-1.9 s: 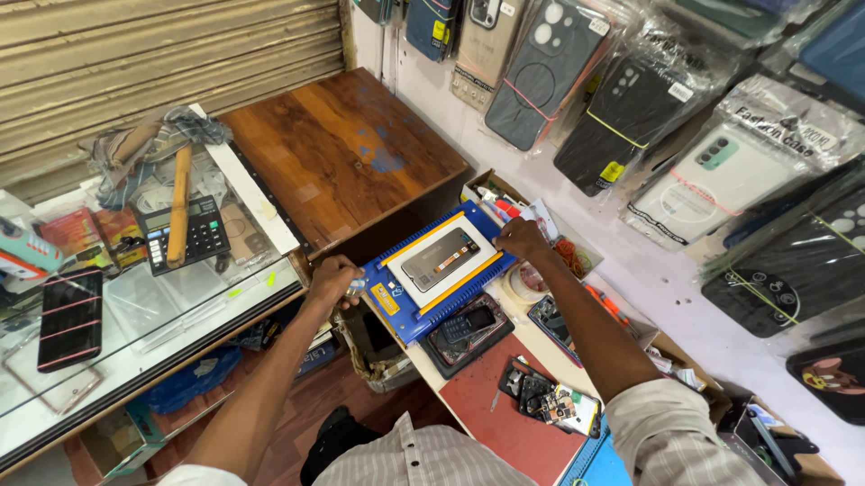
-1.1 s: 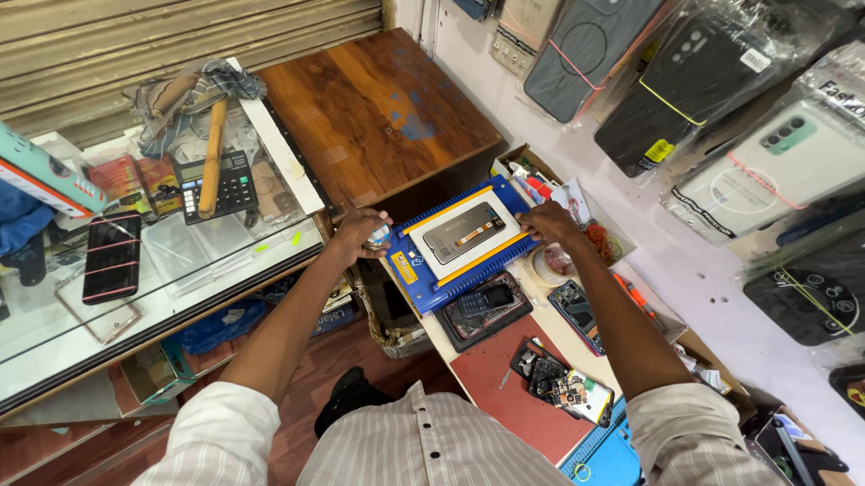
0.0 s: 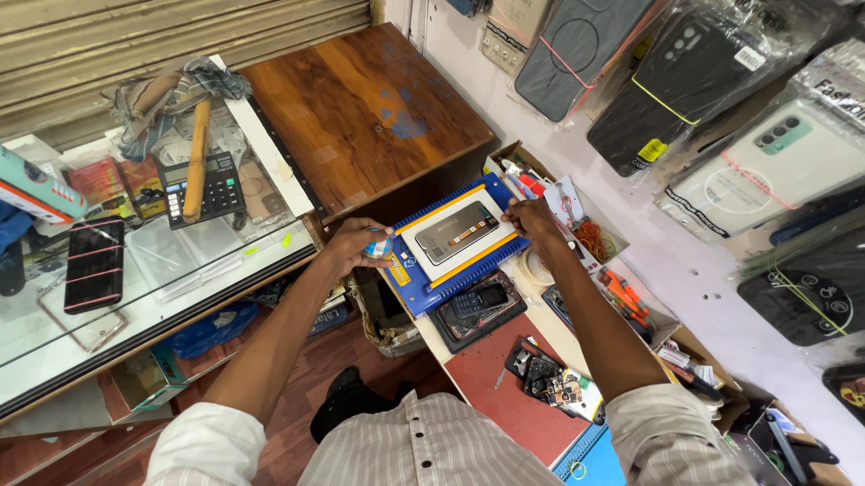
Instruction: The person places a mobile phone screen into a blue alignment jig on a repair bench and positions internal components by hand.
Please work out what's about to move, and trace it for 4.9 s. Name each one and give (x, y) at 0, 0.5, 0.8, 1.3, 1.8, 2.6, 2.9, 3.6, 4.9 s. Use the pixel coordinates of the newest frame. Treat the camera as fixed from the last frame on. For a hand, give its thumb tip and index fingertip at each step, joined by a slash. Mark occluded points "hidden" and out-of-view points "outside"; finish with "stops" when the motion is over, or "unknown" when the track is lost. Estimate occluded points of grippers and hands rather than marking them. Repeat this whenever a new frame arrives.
small blue spool of cutting wire: (380, 248) (386, 241) (389, 239) (400, 233) (400, 228) stops
left hand: (390, 232)/(388, 234) (397, 224)/(393, 231) (399, 219)/(395, 229) (407, 214)/(401, 222) (411, 212)/(404, 219) (418, 214)/(410, 215) (415, 214)/(410, 216) (413, 212)/(412, 214) (413, 226)/(416, 223)
right hand: (510, 199)/(508, 213) (508, 210)/(512, 223) (514, 215)/(517, 226) (515, 230)/(519, 240) (515, 242)/(517, 255) (507, 264)/(502, 277) (527, 256)/(516, 261) (519, 252)/(509, 262) (482, 285)/(469, 294)

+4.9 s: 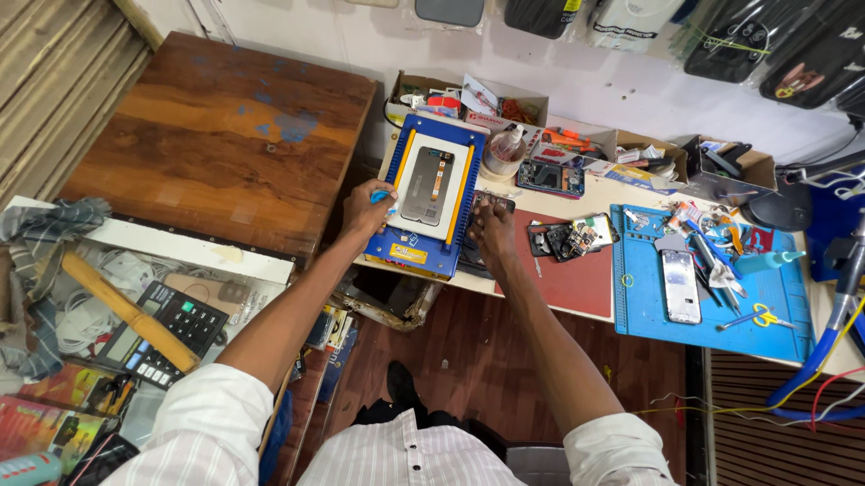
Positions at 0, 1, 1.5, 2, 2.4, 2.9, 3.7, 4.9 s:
small blue spool of cutting wire: (384, 201) (379, 209) (374, 227) (380, 233) (380, 234) (376, 229) (377, 226) (350, 237)
left hand: (395, 196)/(392, 192) (383, 204)/(383, 195) (378, 219)/(378, 211) (380, 225)/(382, 216) (380, 225)/(382, 215) (375, 220)/(374, 213) (377, 218)/(380, 209) (347, 221)/(352, 221)
right hand: (484, 199)/(480, 214) (470, 239)/(466, 253) (474, 251)/(471, 265) (484, 274)/(479, 288) (478, 286)/(476, 301) (477, 292)/(472, 304) (472, 280)/(478, 298) (503, 202)/(486, 213)

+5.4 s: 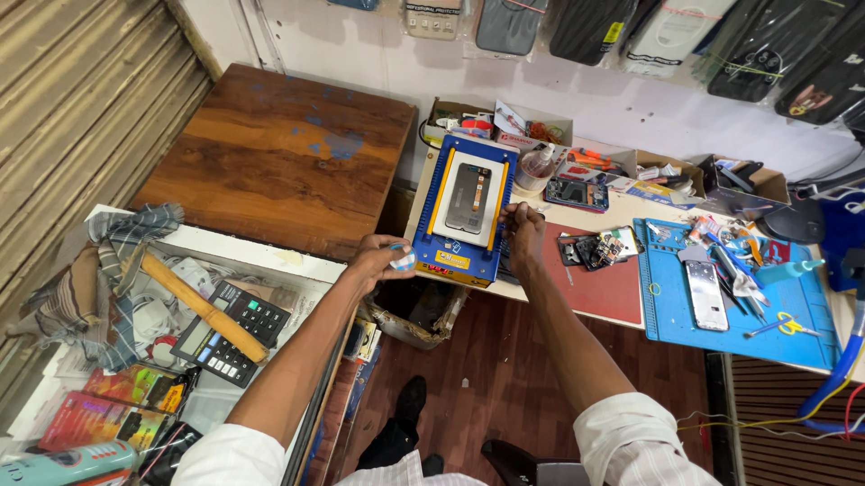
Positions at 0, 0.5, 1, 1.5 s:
small blue spool of cutting wire: (401, 258) (402, 246) (407, 241) (408, 239)
left hand: (408, 248)/(409, 246) (404, 240)/(406, 234) (406, 232)/(410, 221) (414, 223)/(419, 224)
right hand: (523, 202)/(508, 209) (521, 204)/(506, 213) (540, 199)/(524, 210) (542, 189)/(526, 196)

